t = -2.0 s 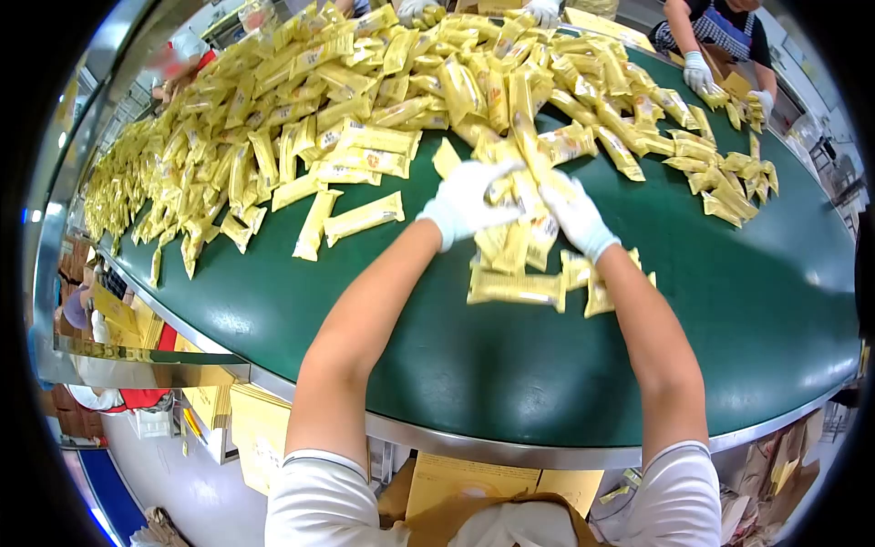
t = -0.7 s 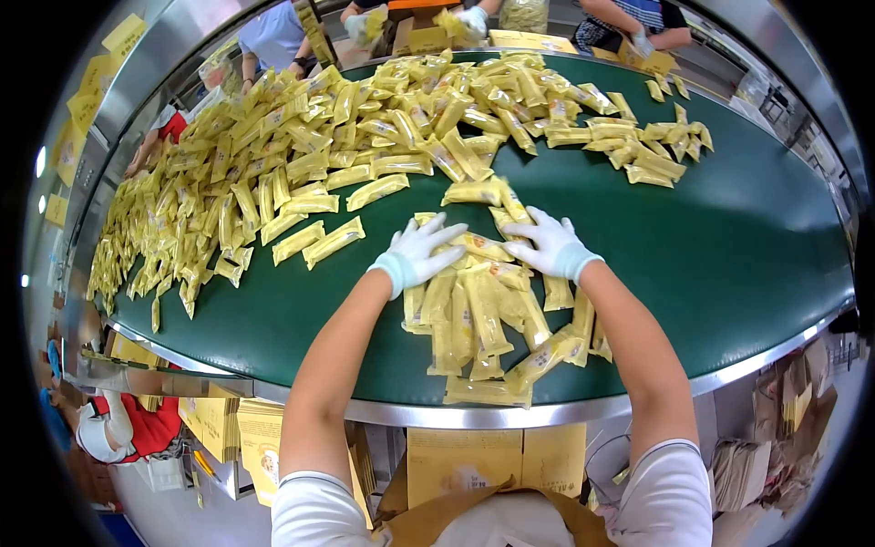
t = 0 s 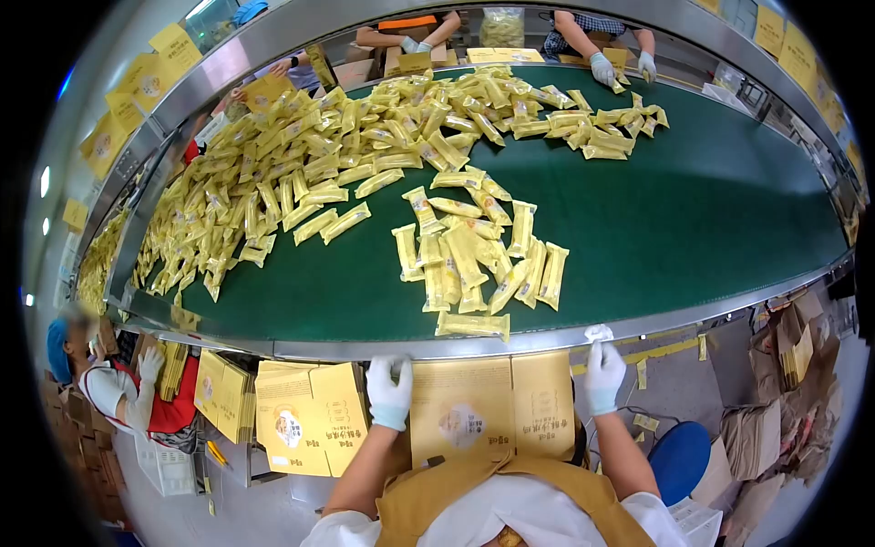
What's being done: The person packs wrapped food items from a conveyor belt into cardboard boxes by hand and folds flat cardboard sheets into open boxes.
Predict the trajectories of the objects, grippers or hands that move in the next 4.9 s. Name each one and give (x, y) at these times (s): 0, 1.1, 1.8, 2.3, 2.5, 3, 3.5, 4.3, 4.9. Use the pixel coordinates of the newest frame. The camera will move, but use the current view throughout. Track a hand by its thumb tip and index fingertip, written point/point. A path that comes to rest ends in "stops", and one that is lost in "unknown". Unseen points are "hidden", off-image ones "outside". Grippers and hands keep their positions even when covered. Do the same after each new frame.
yellow cardboard box: (489, 410) (554, 412) (491, 408) (500, 410) (501, 414) (509, 415) (530, 376) (521, 419) (491, 418)
left hand: (407, 365)/(404, 363) (454, 484)/(488, 483) (484, 440)/(463, 435) (500, 416)/(518, 370) (504, 416)/(525, 369) (509, 451)/(523, 390) (476, 393)/(474, 325) (448, 395)/(484, 391) (456, 412)/(451, 409)
right hand: (591, 345)/(588, 351) (651, 375)/(645, 349) (524, 421)/(542, 395) (539, 461)/(538, 413) (541, 459)/(541, 412) (524, 405)/(577, 330) (601, 373)/(590, 358) (573, 426)/(579, 391) (523, 426)/(539, 389)

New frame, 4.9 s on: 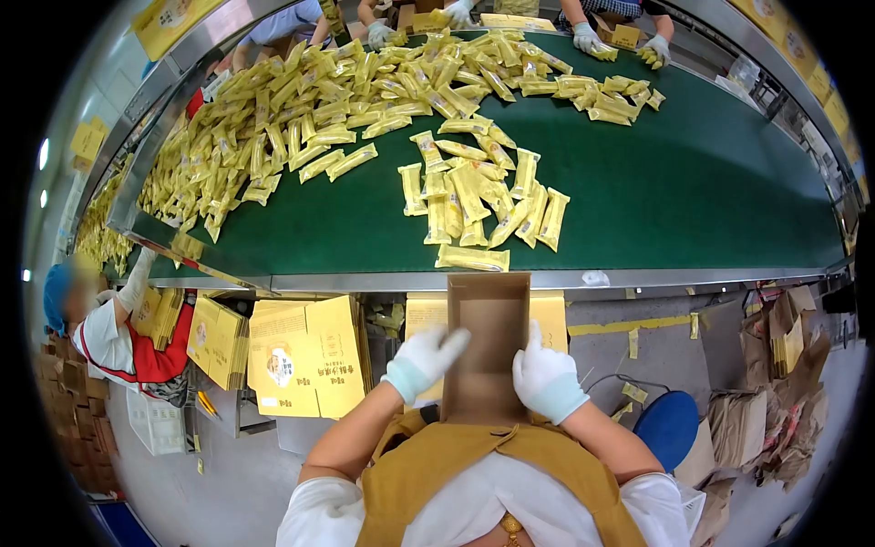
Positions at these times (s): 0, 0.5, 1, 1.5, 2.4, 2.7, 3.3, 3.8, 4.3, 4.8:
bunch of yellow snack packets: hidden hidden (516, 207) (517, 224) (497, 223) (568, 213) (565, 238) (582, 211) (559, 240) (581, 240)
bunch of yellow snack packets: hidden hidden (436, 202) (409, 219) (404, 210) (473, 260) (431, 243) (440, 215) (488, 233) (460, 220)
left hand: (453, 339)/(448, 339) (446, 335)/(436, 310) (479, 240)/(470, 195) (411, 227)/(411, 215) (410, 229)/(395, 217) (470, 271)/(479, 251) (436, 277)/(429, 222) (460, 215)/(446, 199) (494, 267)/(488, 221) (474, 245)/(442, 191)
right hand: (520, 357)/(537, 321) (532, 345)/(536, 324) (487, 220)/(500, 181) (537, 248)/(534, 208) (505, 242)/(506, 221) (569, 236)/(577, 221) (558, 263)/(580, 217) (562, 215)/(583, 208) (556, 269)/(560, 230) (565, 243)/(576, 209)

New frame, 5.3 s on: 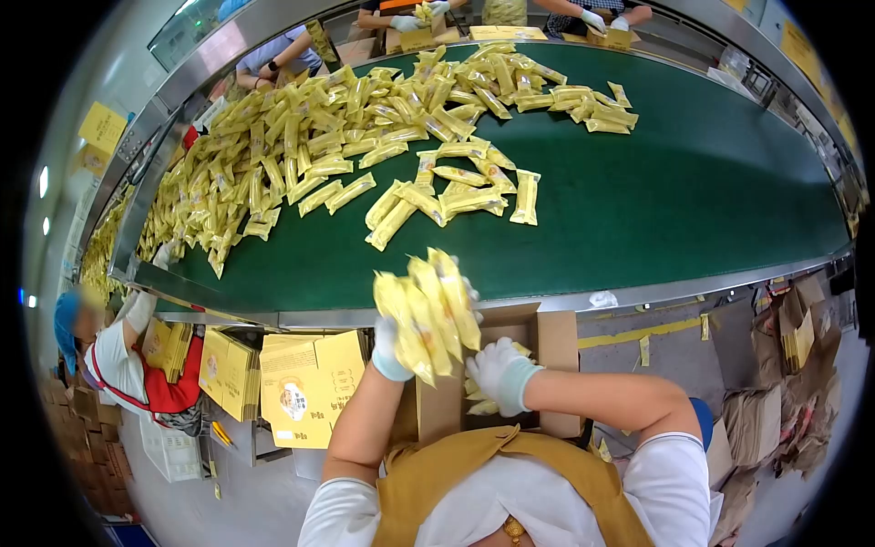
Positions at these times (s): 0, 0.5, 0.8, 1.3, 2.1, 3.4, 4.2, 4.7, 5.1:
bunch of yellow snack packets: (489, 386) (488, 399) (487, 406) (486, 414) (501, 396) stops
bunch of yellow snack packets: (427, 315) (508, 362) (504, 358) (507, 351) (497, 349) stops
bunch of yellow snack packets: hidden hidden hidden hidden hidden (534, 274) (580, 220) (563, 244) (458, 208)
bunch of yellow snack packets: hidden hidden hidden hidden hidden (407, 274) (428, 231) (426, 255) (397, 211)
left hand: (373, 285)/(452, 262) (515, 381)/(513, 317) (506, 358)/(516, 322) (524, 372)/(512, 315) (481, 338)/(503, 330) (403, 286)/(413, 265) (425, 248)/(420, 225) (436, 280)/(421, 224) (398, 237)/(394, 192)
right hand: (507, 405)/(486, 365) (486, 421)/(477, 396) (490, 414)/(481, 392) (494, 409)/(482, 389) (522, 354)/(502, 348) (537, 294)/(533, 267) (587, 238)/(593, 224) (551, 266)/(578, 226) (439, 218)/(464, 199)

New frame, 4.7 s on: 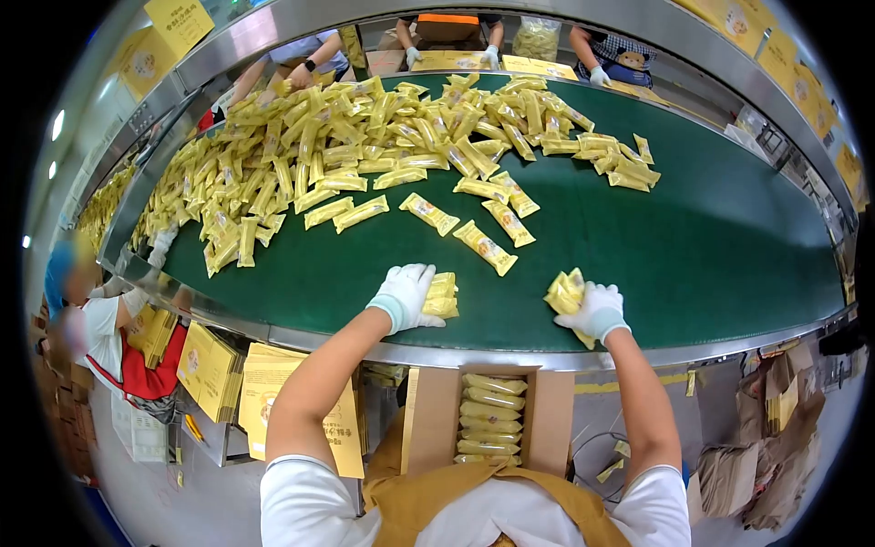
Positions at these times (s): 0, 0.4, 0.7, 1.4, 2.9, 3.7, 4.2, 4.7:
bunch of yellow snack packets: (573, 302) (473, 252) (486, 287) (538, 298) (476, 464) (489, 440) stops
bunch of yellow snack packets: (433, 295) (408, 244) (430, 226) (425, 258) (503, 409) (490, 396) stops
bunch of yellow snack packets: hidden hidden hidden hidden hidden (508, 218) (513, 277) (568, 337)
yellow snack packet: (361, 213) (361, 213) (361, 213) (361, 213) (361, 213) (360, 214) (408, 251) (409, 297)
left hand: (440, 322)/(432, 263) (407, 272)/(409, 224) (415, 248)/(435, 206) (434, 288)/(412, 229) (498, 421)/(512, 377) (352, 212)/(331, 193) (432, 266)/(421, 239) (409, 310)/(404, 285)
right hand: (558, 324)/(589, 284) (453, 260)/(479, 241) (488, 316)/(493, 275) (525, 322)/(552, 272) (488, 466)/(480, 439) (492, 218)/(500, 180) (503, 298)/(498, 258) (581, 349)/(580, 326)

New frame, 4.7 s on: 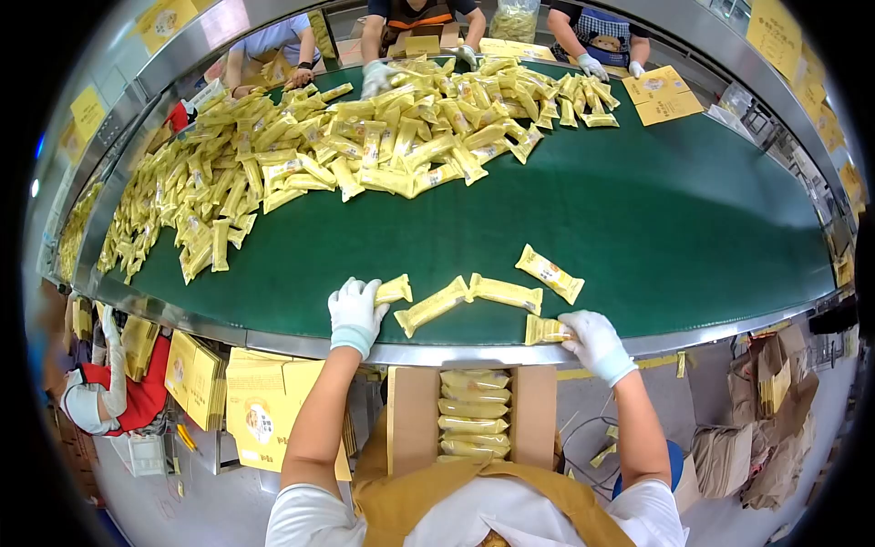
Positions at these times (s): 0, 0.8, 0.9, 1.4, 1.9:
bunch of yellow snack packets: (552, 330) (539, 265) (531, 279) (479, 292) (466, 316)
yellow snack packet: (384, 293) (360, 283) stops
left hand: (384, 307)/(378, 281) (364, 295)/(345, 277) stops
right hand: (566, 342)/(564, 318) (553, 278)/(557, 267) (542, 292)/(549, 272) (483, 328)/(487, 276) (483, 340)/(472, 298)

